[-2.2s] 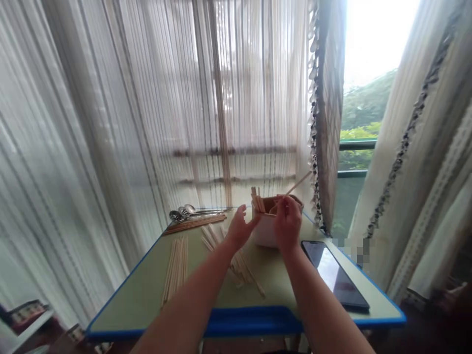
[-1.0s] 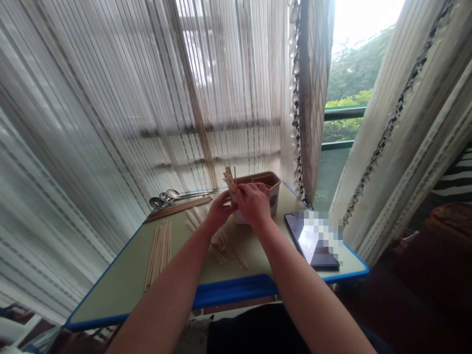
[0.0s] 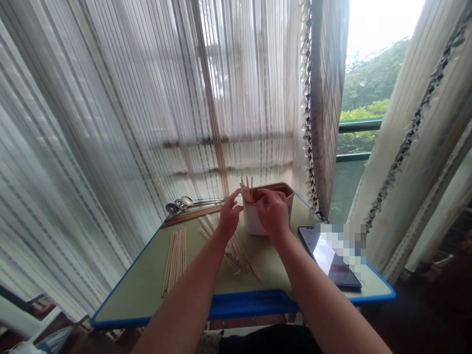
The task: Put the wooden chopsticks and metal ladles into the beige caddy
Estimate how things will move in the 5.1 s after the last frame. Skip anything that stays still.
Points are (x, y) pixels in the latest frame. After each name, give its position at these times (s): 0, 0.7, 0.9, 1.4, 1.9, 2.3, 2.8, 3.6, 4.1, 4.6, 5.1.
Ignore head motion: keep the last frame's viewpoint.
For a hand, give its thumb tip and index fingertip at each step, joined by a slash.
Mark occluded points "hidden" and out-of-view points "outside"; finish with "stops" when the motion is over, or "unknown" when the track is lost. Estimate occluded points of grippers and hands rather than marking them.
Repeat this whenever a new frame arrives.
left hand: (241, 207)/(241, 189) (255, 209)/(238, 196) (255, 209)/(239, 197) (255, 209)/(240, 198) (255, 209)/(242, 199) (254, 209)/(242, 199) (255, 210)/(244, 201) (257, 210)/(247, 201) (258, 210)/(247, 201) (233, 207)/(224, 195) (150, 241)/(145, 234)
right hand: (262, 199)/(258, 191) (235, 188)/(236, 180) (239, 185)/(239, 184) (244, 197)/(240, 182) (249, 187)/(245, 184) (243, 192)/(241, 183) (238, 197)/(246, 195) (238, 191)/(248, 190) (243, 195)/(249, 188) (244, 188)/(252, 180) (173, 267)/(178, 256)

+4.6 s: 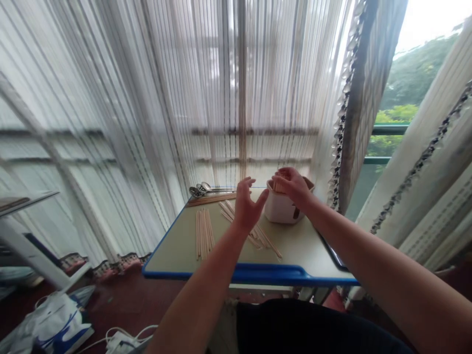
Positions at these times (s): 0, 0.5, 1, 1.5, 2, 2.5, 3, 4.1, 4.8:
wooden chopstick: hidden hidden (210, 228) (214, 227) (228, 212) (319, 159) (291, 164) (282, 183) hidden
left hand: (266, 191)/(256, 181) (183, 215)/(178, 209) (186, 217)/(183, 213) (189, 217)/(187, 216) (181, 212)/(181, 209) (277, 197)/(261, 185) (278, 201)/(271, 190) (280, 205)/(273, 194) (277, 206)/(273, 193)
right hand: (274, 176)/(280, 170) (205, 238)/(208, 230) (217, 235)/(218, 237) (220, 233)/(221, 231) (234, 219)/(231, 219) (310, 170)/(308, 169) (288, 184)/(286, 180) (276, 186)/(279, 181) (272, 185)/(276, 187)

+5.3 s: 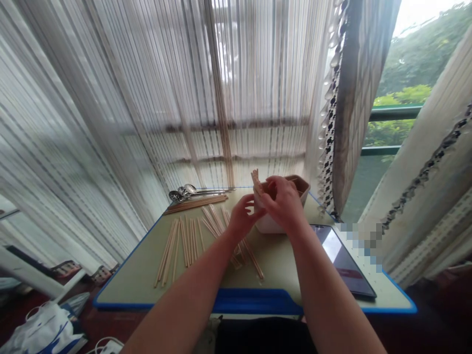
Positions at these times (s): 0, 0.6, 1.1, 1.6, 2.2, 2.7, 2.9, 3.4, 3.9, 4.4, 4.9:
wooden chopstick: hidden hidden (195, 244) (205, 233) (251, 162) (259, 165) (253, 165) (275, 170) (258, 184) hidden hidden
left hand: (265, 211)/(258, 197) (253, 222)/(243, 200) (174, 230)/(172, 224) (165, 229)/(168, 227) (206, 206)/(205, 201) (265, 203)/(257, 190) (264, 204)/(256, 192) (261, 206)/(256, 191) (261, 212)/(260, 194) (260, 212)/(255, 188) (262, 212)/(255, 186)
right hand: (265, 193)/(266, 181) (258, 196)/(258, 188) (197, 262)/(207, 256) (211, 247)/(217, 249) (255, 197)/(254, 188) (269, 194)/(267, 192) (270, 194)/(267, 193) (274, 191)/(267, 189) (264, 195)/(262, 200) (264, 196)/(261, 197) (262, 195)/(261, 195)

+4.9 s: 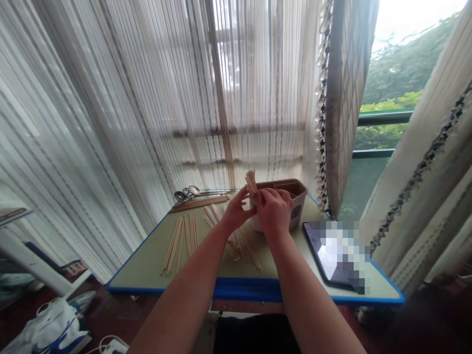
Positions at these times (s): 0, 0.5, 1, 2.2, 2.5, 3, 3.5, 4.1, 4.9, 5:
wooden chopstick: hidden hidden (195, 241) (220, 187) (303, 166) (271, 176) (253, 185) hidden hidden hidden
left hand: (260, 210)/(254, 186) (203, 215)/(203, 204) (176, 230)/(177, 221) (193, 221)/(195, 214) (234, 205)/(233, 197) (247, 206)/(246, 194) (249, 205)/(246, 194) (249, 204)/(246, 195) (219, 204)/(220, 198) (201, 211)/(203, 205)
right hand: (259, 193)/(258, 193) (230, 218)/(228, 211) (201, 256)/(204, 259) (232, 211)/(231, 204) (271, 195)/(275, 186) (263, 196)/(263, 194) (261, 196)/(259, 192) (255, 200)/(254, 192) (243, 210)/(241, 203) (229, 222)/(226, 215)

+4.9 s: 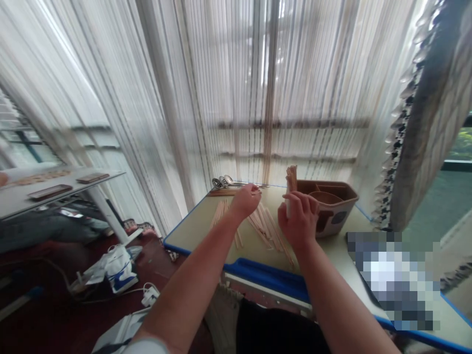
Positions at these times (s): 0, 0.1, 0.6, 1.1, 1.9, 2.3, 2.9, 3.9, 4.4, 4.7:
wooden chopstick: hidden hidden (234, 222) (243, 215) (336, 171) (340, 189) (305, 160) (298, 178) hidden hidden
left hand: (256, 195)/(258, 190) (238, 198)/(240, 193) (219, 209)/(223, 205) (219, 210)/(222, 208) (266, 195)/(266, 187) (291, 200)/(287, 185) (294, 200)/(289, 184) (297, 201)/(292, 184) (259, 204)/(261, 193) (216, 204)/(216, 203)
right hand: (284, 205)/(282, 197) (268, 213)/(264, 206) (243, 236)/(241, 237) (251, 227)/(247, 212) (317, 196)/(316, 187) (310, 190)/(304, 191) (300, 179)/(299, 187) (302, 186)/(297, 186) (279, 200)/(275, 188) (239, 233)/(233, 228)

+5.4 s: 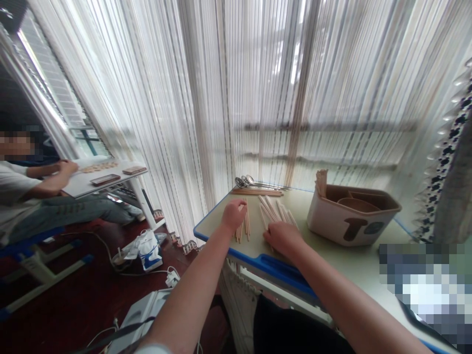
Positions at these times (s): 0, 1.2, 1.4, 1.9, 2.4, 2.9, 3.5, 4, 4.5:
wooden chopstick: (264, 220) (359, 165) (347, 168) (331, 182) hidden hidden hidden hidden hidden
wooden chopstick: hidden hidden hidden hidden hidden hidden (263, 214) (267, 214) (285, 190)
left hand: (246, 206)/(248, 204) (328, 191)/(322, 179) (329, 193)/(323, 183) (328, 192)/(321, 180) (317, 186)/(310, 175) (245, 201)/(247, 197) (245, 207)/(248, 203) (253, 206)/(254, 204) (266, 216)/(262, 207)
right hand: (269, 232)/(272, 236) (346, 190)/(346, 187) (342, 192)/(342, 193) (339, 193)/(335, 194) (345, 190)/(344, 184) (259, 236)/(252, 224) (266, 227)/(266, 226) (274, 222)/(276, 230) (288, 206)/(286, 208)

